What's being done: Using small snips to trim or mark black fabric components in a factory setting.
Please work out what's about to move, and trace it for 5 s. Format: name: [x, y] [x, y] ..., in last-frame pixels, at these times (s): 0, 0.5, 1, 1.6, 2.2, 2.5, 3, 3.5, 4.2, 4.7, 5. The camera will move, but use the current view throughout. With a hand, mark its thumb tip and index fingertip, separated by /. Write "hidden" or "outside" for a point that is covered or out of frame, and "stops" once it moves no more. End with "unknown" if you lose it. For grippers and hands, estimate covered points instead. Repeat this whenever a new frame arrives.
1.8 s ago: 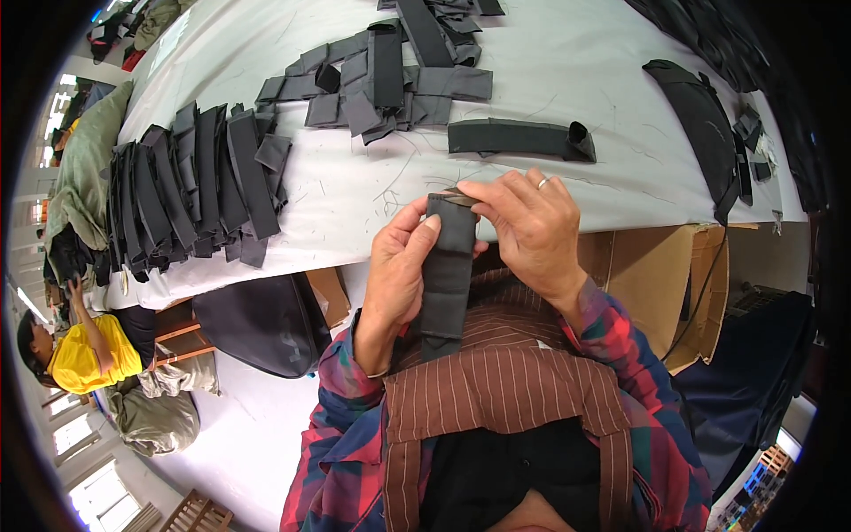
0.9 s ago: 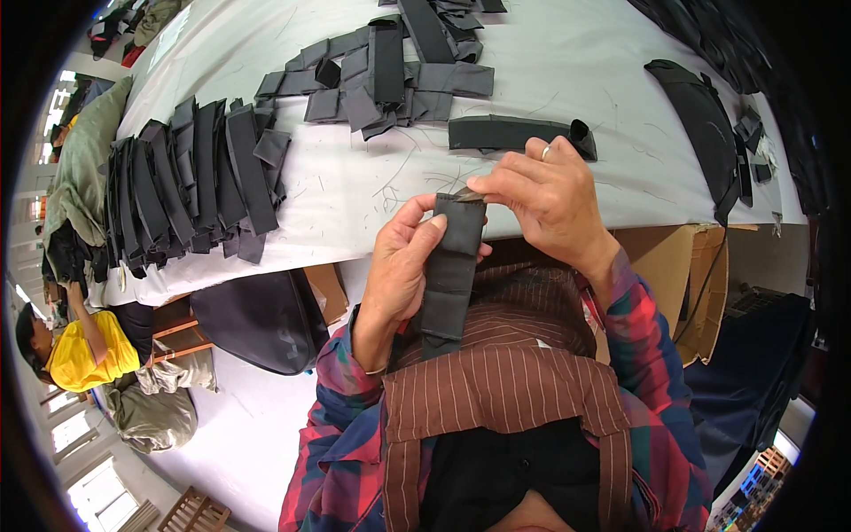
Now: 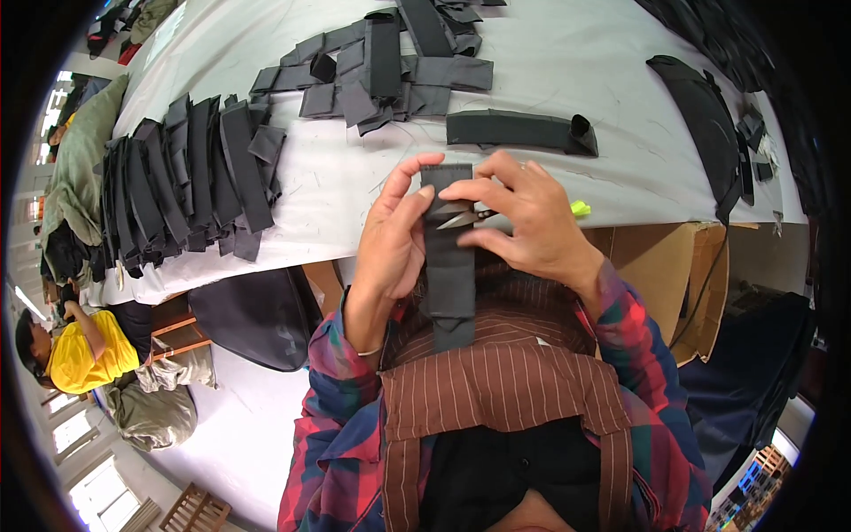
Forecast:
black fabric strap: [451, 259] [461, 265] [455, 252] [465, 284] [478, 290] [430, 231] [405, 212] [402, 223] [401, 240] [370, 199] [365, 197]
small snips with green ribbon: [471, 215] [458, 211] [494, 171] [512, 184] [508, 232] [514, 225] [479, 240] [471, 243] [466, 246] [471, 210] [456, 220]
left hand: [424, 185]/[435, 158] [409, 183]/[431, 172] [423, 191]/[438, 176] [461, 257]/[471, 213] [482, 294]/[511, 254] [429, 237]/[387, 170] [370, 224]/[367, 179] [359, 221]/[377, 210] [375, 202]/[369, 195] [341, 200]/[337, 186] [348, 205]/[337, 187]
right hand: [471, 227]/[462, 199] [462, 214]/[458, 192] [463, 173]/[467, 165] [488, 185]/[478, 201] [471, 284]/[448, 246] [476, 245]/[455, 215] [473, 245]/[445, 226] [477, 245]/[442, 227] [471, 246]/[440, 233] [467, 228]/[463, 194] [459, 227]/[450, 205]

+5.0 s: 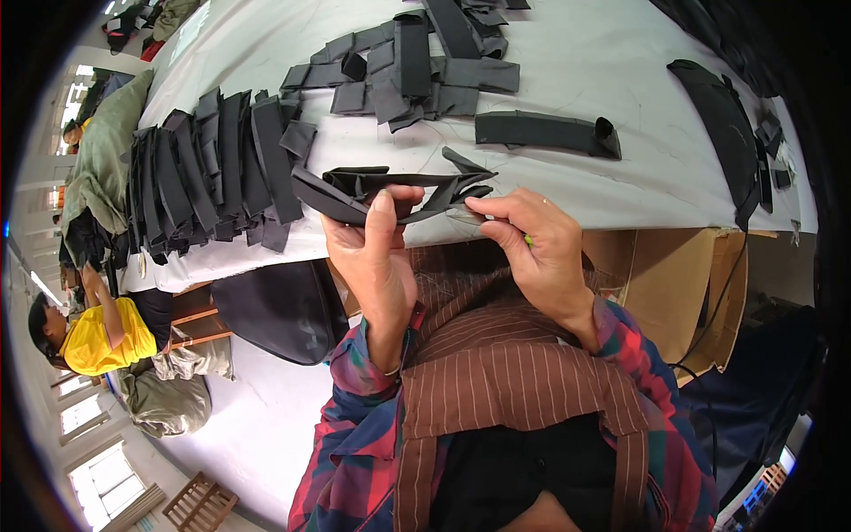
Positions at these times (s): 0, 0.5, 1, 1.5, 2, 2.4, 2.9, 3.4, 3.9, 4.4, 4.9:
black fabric strap: [396, 190] [396, 196] [400, 193] [410, 194] [418, 181] [464, 167] [462, 189] [451, 222] [445, 216] [415, 216] [401, 216]
small snips with green ribbon: [484, 215] [480, 213] [449, 207] [451, 211] [520, 168] [508, 114] [518, 94] [505, 104] [474, 143] [446, 213] [427, 236]
left hand: [379, 197]/[368, 180] [406, 207]/[370, 180] [442, 227]/[371, 185] [441, 225]/[378, 186] [412, 172]/[392, 138] [466, 147]/[457, 104] [471, 184]/[474, 126] [466, 216]/[465, 155] [460, 233]/[420, 167] [409, 195]/[395, 198] [383, 187]/[375, 190]
right hand: [487, 223]/[478, 200] [491, 216]/[483, 202] [465, 216]/[460, 202] [470, 214]/[465, 203] [517, 173]/[509, 154] [512, 127]/[504, 97] [527, 99]/[510, 80] [502, 115]/[480, 99] [452, 158]/[462, 143] [445, 204]/[421, 203] [422, 226]/[404, 223]

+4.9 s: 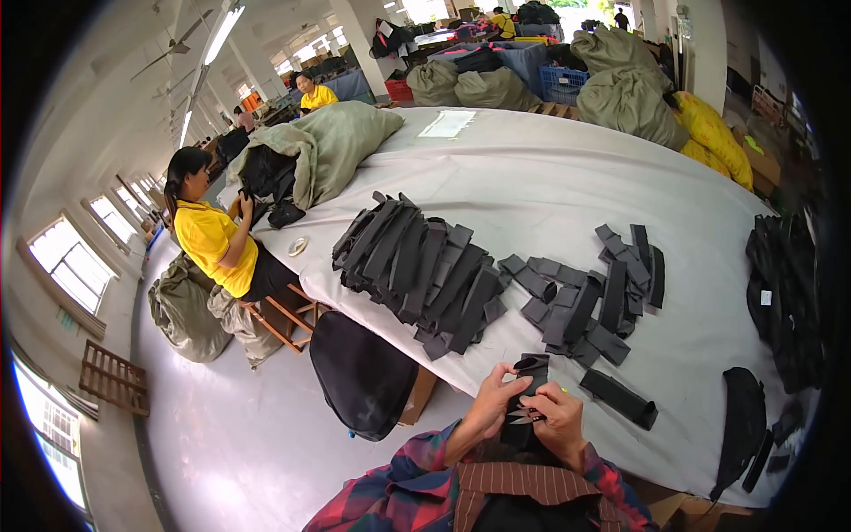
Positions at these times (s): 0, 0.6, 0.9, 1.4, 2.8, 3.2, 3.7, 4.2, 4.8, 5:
black fabric strap: [524, 396] [517, 398] [524, 395] [537, 400] [522, 383] [516, 392] [515, 369] [462, 379] [434, 442] [442, 415]
small snips with green ribbon: [529, 415] [515, 428] [512, 428] [522, 434] [557, 402] [557, 415] [545, 379] [546, 391] [553, 404] [551, 402]
left hand: [526, 376]/[520, 374] [516, 393]/[525, 389] [524, 391]/[529, 373] [532, 399]/[539, 388] [523, 384]/[528, 351] [518, 393]/[525, 361] [518, 375]/[520, 335] [464, 385]/[472, 356] [427, 428]/[440, 413] [436, 410]/[446, 388]
right hand: [529, 409]/[526, 402] [517, 424]/[511, 415] [517, 423]/[513, 417] [526, 429]/[522, 420] [549, 410]/[552, 391] [544, 423]/[548, 406] [543, 386]/[544, 368] [545, 395]/[540, 383] [543, 415]/[540, 397] [543, 410]/[540, 393]

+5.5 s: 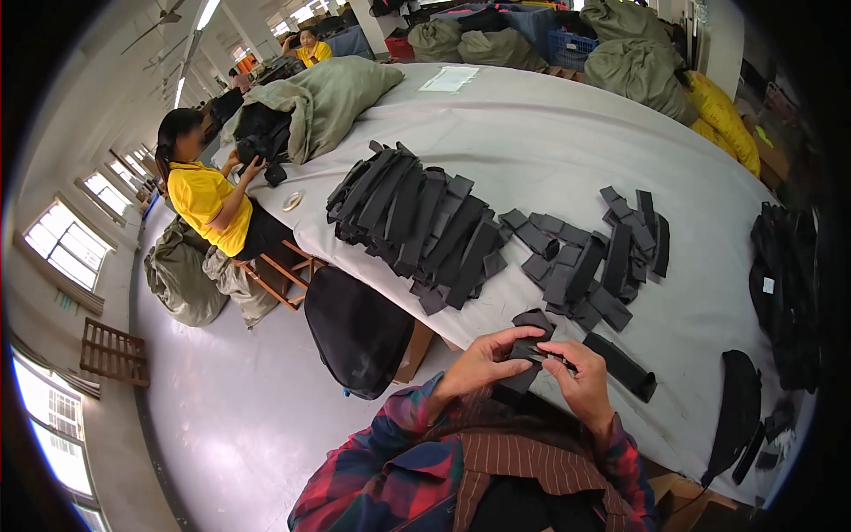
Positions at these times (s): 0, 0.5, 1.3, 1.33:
black fabric strap: [524, 352] [479, 382] [460, 415] [457, 414]
small snips with green ribbon: [555, 358] [627, 294] [551, 411] [555, 415]
left hand: [527, 368]/[542, 335] [478, 384]/[501, 363] [452, 424]/[477, 404] [450, 424]/[475, 404]
right hand: [548, 364]/[546, 347] [610, 295]/[588, 309] [545, 411]/[541, 435] [548, 414]/[544, 439]

